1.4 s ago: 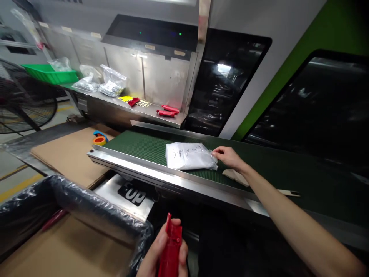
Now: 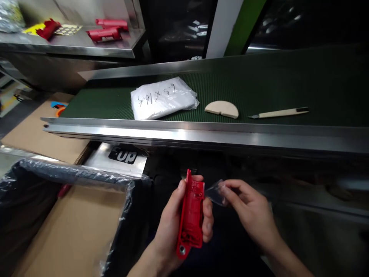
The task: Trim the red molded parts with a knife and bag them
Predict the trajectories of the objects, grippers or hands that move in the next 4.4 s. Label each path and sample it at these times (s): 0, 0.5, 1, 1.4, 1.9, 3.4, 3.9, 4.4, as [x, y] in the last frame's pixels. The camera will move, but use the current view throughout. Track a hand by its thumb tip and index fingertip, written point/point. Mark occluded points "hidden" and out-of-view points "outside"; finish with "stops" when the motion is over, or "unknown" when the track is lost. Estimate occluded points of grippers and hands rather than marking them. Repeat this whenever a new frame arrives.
red molded plastic part: [191, 215] [204, 220] [199, 211] [190, 194] [222, 177] hidden hidden [101, 221]
small clear plastic bag: [216, 193] [226, 197] [218, 197] [208, 192] [192, 188] hidden hidden [110, 219]
left hand: [182, 181]/[203, 180] [193, 186]/[212, 184] [213, 198]/[200, 184] [205, 196]/[193, 180] [185, 186]/[184, 180] [152, 208]/[156, 213] unknown
right hand: [222, 189]/[219, 188] [233, 196]/[231, 189] [222, 196]/[219, 195] [222, 187]/[218, 180] [249, 198]/[245, 192] unknown

